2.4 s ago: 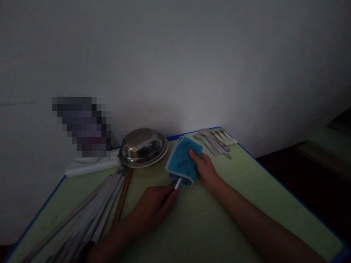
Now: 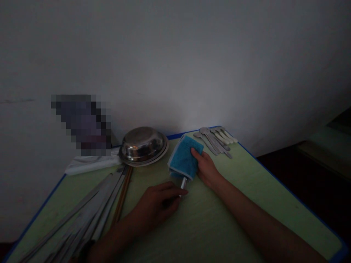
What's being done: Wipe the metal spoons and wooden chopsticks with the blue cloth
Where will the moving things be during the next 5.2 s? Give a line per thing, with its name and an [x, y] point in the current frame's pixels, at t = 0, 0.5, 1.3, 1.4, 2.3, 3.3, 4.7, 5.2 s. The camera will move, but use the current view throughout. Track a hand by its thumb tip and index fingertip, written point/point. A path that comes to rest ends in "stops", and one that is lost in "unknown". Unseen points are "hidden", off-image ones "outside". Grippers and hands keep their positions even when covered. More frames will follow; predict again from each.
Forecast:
blue cloth: [185, 156] [185, 165] [186, 161] [186, 161] [187, 156] stops
metal spoon: [184, 182] [182, 189] [178, 184] [178, 183] [179, 179] [179, 181] [179, 183] [176, 175]
left hand: [178, 199]/[189, 195] [179, 198]/[187, 199] [177, 192]/[179, 181] [177, 193]/[180, 185] [177, 190]/[172, 200] [177, 196]/[169, 209] [179, 196]/[169, 209] [174, 182]/[175, 193]
right hand: [191, 148]/[188, 148] [188, 158]/[187, 151] [190, 154]/[189, 149] [190, 150]/[188, 148] [195, 146]/[189, 146] stops

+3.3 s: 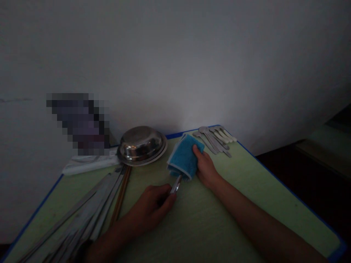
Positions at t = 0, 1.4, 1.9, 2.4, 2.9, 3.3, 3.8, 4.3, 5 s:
blue cloth: [185, 156] [185, 156] [186, 156] [187, 156] [184, 158] [183, 160] [184, 159] [191, 203] [196, 209]
metal spoon: [178, 181] [178, 183] [175, 175] [178, 178] [179, 179] [178, 180] [179, 180] [171, 175] [169, 185]
left hand: [176, 196]/[167, 209] [177, 196]/[167, 209] [172, 182]/[173, 193] [175, 189]/[179, 196] [175, 187]/[175, 191] [176, 186]/[176, 192] [174, 186]/[174, 193] [162, 176]/[166, 169] [156, 181]/[165, 173]
right hand: [193, 145]/[188, 147] [192, 147]/[188, 147] [194, 146]/[188, 147] [194, 146]/[190, 146] [189, 149]/[185, 150] [187, 149]/[184, 152] [190, 147]/[185, 150] [178, 186]/[181, 194] [182, 194]/[181, 202]

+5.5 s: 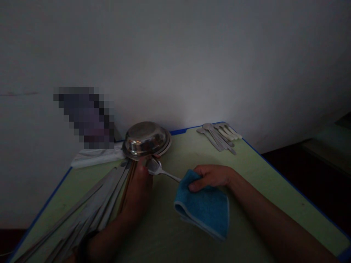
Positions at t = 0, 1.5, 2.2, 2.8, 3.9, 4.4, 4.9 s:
blue cloth: [203, 204] [183, 160] [185, 158] [188, 159] [188, 158] [187, 156] [187, 154]
metal spoon: [172, 176] [196, 139] [182, 180] [178, 179] [179, 178] [180, 177] [180, 175]
left hand: [147, 163]/[160, 158] [181, 184]/[184, 188] [184, 186]/[180, 193] [180, 183]/[175, 197] [181, 184]/[179, 194] [182, 185]/[181, 192] [182, 183]/[183, 187]
right hand: [190, 190]/[187, 198] [189, 148]/[185, 148] [192, 146]/[189, 146] [192, 147]/[189, 147] [192, 147]/[191, 145] [191, 147]/[190, 145] [194, 143]/[191, 142]

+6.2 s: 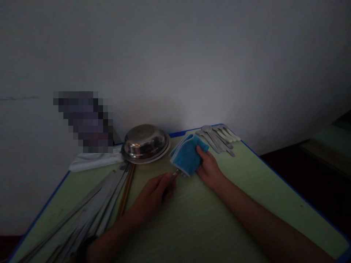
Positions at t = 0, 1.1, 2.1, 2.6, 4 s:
blue cloth: [189, 154] [185, 156] [182, 160] [194, 152] [192, 151]
metal spoon: [177, 172] [179, 177] [178, 181] [183, 176] [180, 173]
left hand: [172, 174]/[174, 192] [180, 184]/[175, 197] [180, 186]/[181, 191] [180, 188]/[177, 198] [176, 183]/[175, 195]
right hand: [196, 145]/[193, 144] [189, 150]/[186, 148] [185, 155]/[182, 153] [200, 143]/[194, 143] [203, 141]/[195, 142]

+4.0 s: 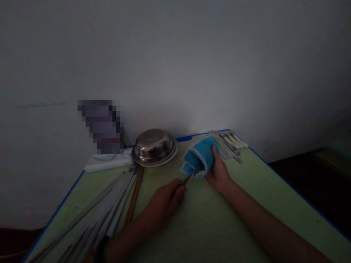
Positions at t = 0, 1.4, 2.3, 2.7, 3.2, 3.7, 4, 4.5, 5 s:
blue cloth: [200, 156] [201, 158] [193, 164] [186, 174] [192, 165] [199, 162] [198, 165] [198, 164] [188, 173]
metal spoon: [188, 178] [190, 183] [188, 187] [196, 146] [187, 188] [185, 179] [187, 179] [184, 181] [200, 151]
left hand: [185, 188]/[183, 200] [189, 196]/[189, 203] [188, 193]/[184, 208] [181, 192]/[180, 208] [186, 195]/[181, 212] [182, 190]/[186, 180] [184, 190]/[189, 176] [184, 189]/[187, 190] [184, 192]/[186, 195]
right hand: [211, 147]/[203, 148] [207, 148]/[201, 151] [195, 158]/[192, 160] [187, 166]/[186, 168] [197, 157]/[193, 159] [203, 153]/[200, 152] [203, 156]/[201, 156] [202, 155]/[199, 153] [192, 165]/[189, 166]

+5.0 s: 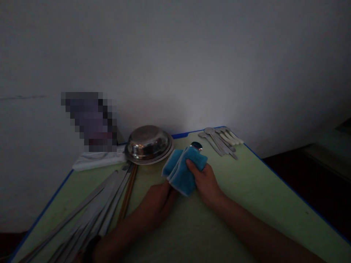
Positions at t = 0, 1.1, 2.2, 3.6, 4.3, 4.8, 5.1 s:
blue cloth: [183, 169] [190, 161] [192, 161] [198, 158] [200, 185] [206, 182] [208, 182]
metal spoon: [195, 147] [182, 181] [184, 182] [202, 136] [174, 174] [179, 174] [179, 175]
left hand: [179, 189]/[181, 192] [181, 191]/[184, 193] [183, 191]/[187, 193] [176, 179]/[177, 181] [164, 172]/[168, 165] [164, 174]/[169, 165] [173, 183]/[168, 159]
right hand: [187, 161]/[184, 162] [195, 153]/[192, 151] [198, 151]/[196, 160] [201, 147]/[199, 154] [192, 179]/[193, 178] [197, 171]/[198, 177] [197, 172]/[195, 176]

